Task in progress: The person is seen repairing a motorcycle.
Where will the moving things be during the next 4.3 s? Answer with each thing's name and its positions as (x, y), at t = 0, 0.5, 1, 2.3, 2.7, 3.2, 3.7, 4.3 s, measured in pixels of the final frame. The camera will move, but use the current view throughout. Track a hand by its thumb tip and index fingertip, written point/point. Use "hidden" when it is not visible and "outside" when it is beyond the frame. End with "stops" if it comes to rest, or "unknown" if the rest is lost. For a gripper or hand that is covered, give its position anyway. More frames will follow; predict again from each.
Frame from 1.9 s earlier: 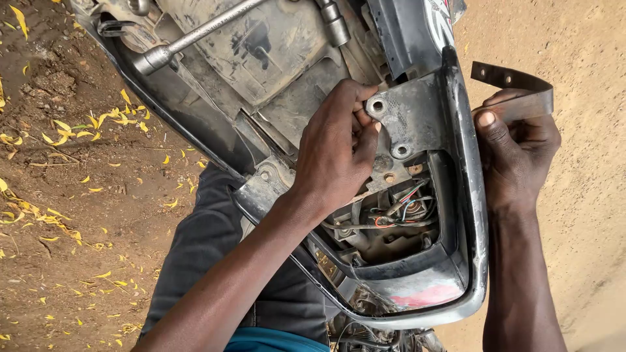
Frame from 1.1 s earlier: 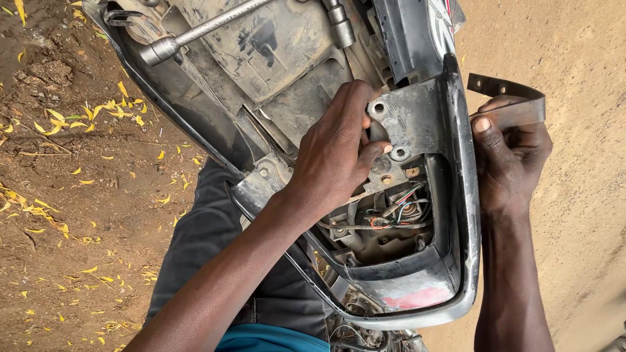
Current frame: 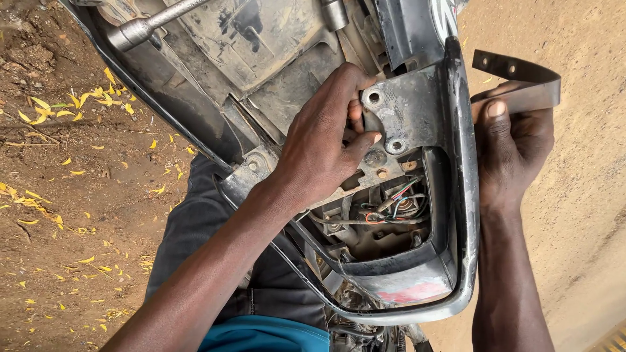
bent rusty metal bracket: (533, 95) (526, 97) (526, 90) (515, 104) (463, 83) stops
small steel bolt: hidden hidden hidden hidden hidden hidden (466, 208) (376, 201)
left hand: (379, 137)/(375, 90) (384, 137)/(374, 91) (384, 145)/(374, 90) (365, 158)/(349, 110) (310, 142)/(280, 93) (301, 141)/(267, 80) (312, 142)/(294, 53) (337, 121)/(324, 53)
right hand: (500, 106)/(502, 96) (492, 108)/(493, 106) (487, 105)/(488, 101) (463, 119)/(450, 118) (448, 132)/(417, 136) (413, 158)/(412, 177) (459, 213)/(463, 199) (370, 223)/(391, 208)

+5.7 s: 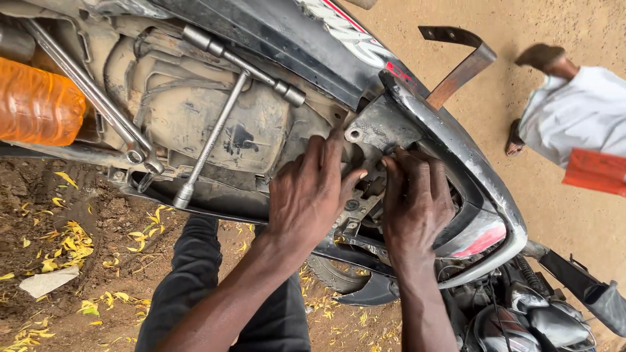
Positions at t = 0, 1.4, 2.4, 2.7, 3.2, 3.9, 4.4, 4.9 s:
bent rusty metal bracket: (468, 66) (468, 66) (468, 66) (468, 66) (468, 66) (468, 66) (429, 75) (419, 49)
small steel bolt: (390, 151) hidden hidden hidden hidden (366, 140) stops
left hand: (363, 173)/(335, 128) (157, 215)/(147, 192) (165, 207)/(159, 187) (167, 208)/(158, 189) (177, 212)/(170, 187) (243, 199)/(245, 176) (312, 153)/(308, 137) (310, 142)/(314, 117)
right hand: (387, 160)/(399, 153) (349, 168)/(361, 144) (347, 162)/(359, 151) (338, 180)/(335, 148) (343, 185)/(330, 159) (397, 161)/(385, 147) (426, 83)/(439, 40) (419, 54)/(432, 15)

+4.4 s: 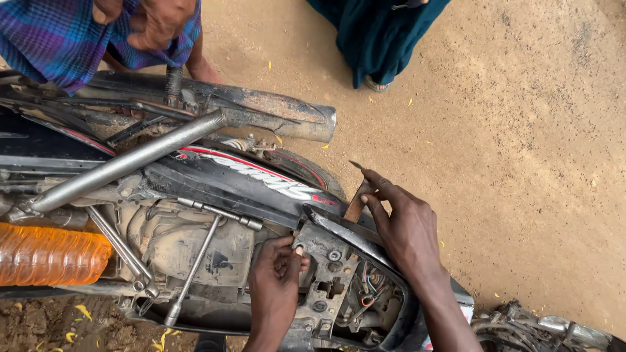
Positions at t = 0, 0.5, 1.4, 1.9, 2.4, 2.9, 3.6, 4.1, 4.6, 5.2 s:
bent rusty metal bracket: (362, 195) (364, 170) (361, 179) (356, 184) (357, 184) (359, 176) (354, 188) (359, 186) (359, 182) (350, 182)
left hand: (298, 253)/(294, 240) (297, 244)/(297, 224) (298, 243)/(297, 224) (300, 242)/(296, 224) (304, 240)/(297, 225) (302, 243)/(300, 225) (303, 238)/(300, 223) (305, 237)/(302, 221) (307, 239)/(300, 221) (310, 230)/(298, 220)
right hand: (364, 198)/(366, 170) (359, 176)/(360, 153) (360, 189)/(350, 167) (356, 197)/(344, 178) (354, 197)/(345, 182) (359, 184)/(364, 181) (369, 189)/(368, 186) (365, 180)/(370, 181) (356, 187)/(355, 172) (378, 235)/(385, 238)

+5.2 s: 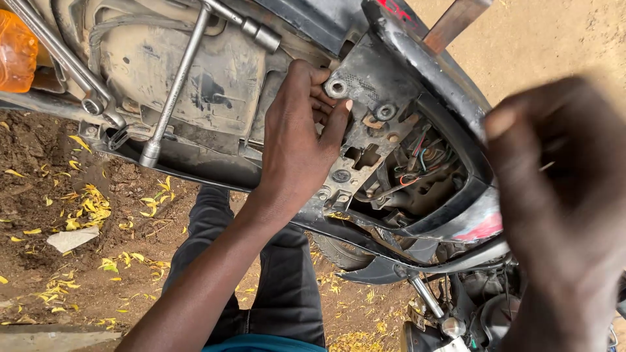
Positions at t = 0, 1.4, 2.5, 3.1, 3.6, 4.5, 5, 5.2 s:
T-handle socket wrench: (183, 73) (183, 73) (176, 50) (198, 53) (189, 71) (266, 236) (291, 223) (288, 218)
small steel bolt: (385, 111) (389, 114) hidden hidden hidden (370, 177) stops
left hand: (344, 104)/(329, 82) (351, 103)/(336, 86) (168, 136)/(144, 108) (172, 134)/(160, 95) (156, 141)/(153, 100) (194, 257)/(210, 226) (238, 238)/(259, 211) (234, 233)/(258, 206)
right hand: (491, 116)/(498, 124) (388, 127)/(403, 119) (383, 117)/(393, 104) (374, 126)/(376, 116) (382, 122)/(393, 109) (306, 299)/(317, 261) (337, 270)/(352, 246) (338, 266)/(345, 238)

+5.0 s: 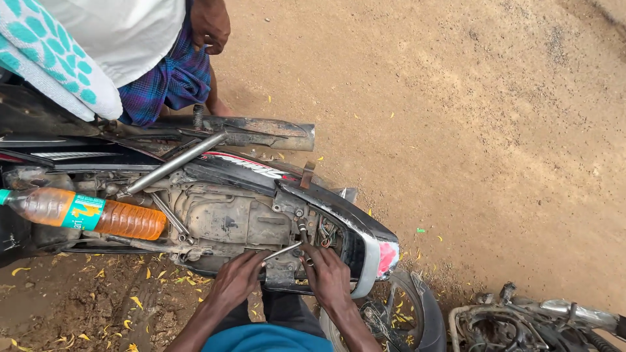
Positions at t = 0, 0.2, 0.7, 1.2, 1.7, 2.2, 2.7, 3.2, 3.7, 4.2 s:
T-handle socket wrench: (283, 251) (281, 249) (270, 237) (283, 206) (348, 202) (318, 229) (314, 243) (310, 243) (300, 252) (225, 224)
left hand: (260, 267)/(267, 251) (258, 264)/(266, 248) (246, 246)/(247, 236) (273, 186)/(279, 177) (332, 206)/(366, 184) (287, 256)/(279, 234) (277, 246)/(280, 236) (274, 248)/(276, 237) (273, 247)/(275, 235) (288, 257)/(272, 227)
right hand: (304, 261)/(305, 245) (304, 259)/(301, 242) (292, 249)/(293, 230) (285, 245)/(295, 231) (345, 230)/(362, 210) (347, 225)/(350, 223) (354, 274)/(348, 248) (350, 272)/(346, 251) (334, 289)/(331, 276) (201, 229)/(204, 224)

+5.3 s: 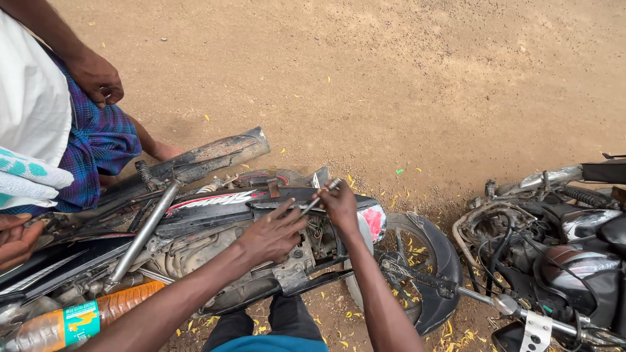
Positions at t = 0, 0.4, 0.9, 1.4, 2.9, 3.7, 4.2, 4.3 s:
T-handle socket wrench: (313, 203) (300, 218) (318, 255) (317, 251) (309, 217) (302, 252) (303, 244) (302, 245)
left hand: (272, 262)/(272, 244) (288, 269)/(283, 261) (275, 270)/(287, 256) (286, 262)/(301, 247) (274, 255)/(290, 244) (271, 253)/(289, 239) (274, 254)/(289, 238) (277, 253)/(289, 239)
right hand: (324, 192)/(327, 185) (311, 191)/(314, 183) (340, 267)/(341, 259) (339, 268)/(339, 262) (335, 209)/(325, 204) (316, 276)/(316, 265) (321, 264)/(321, 254) (323, 262)/(322, 253)

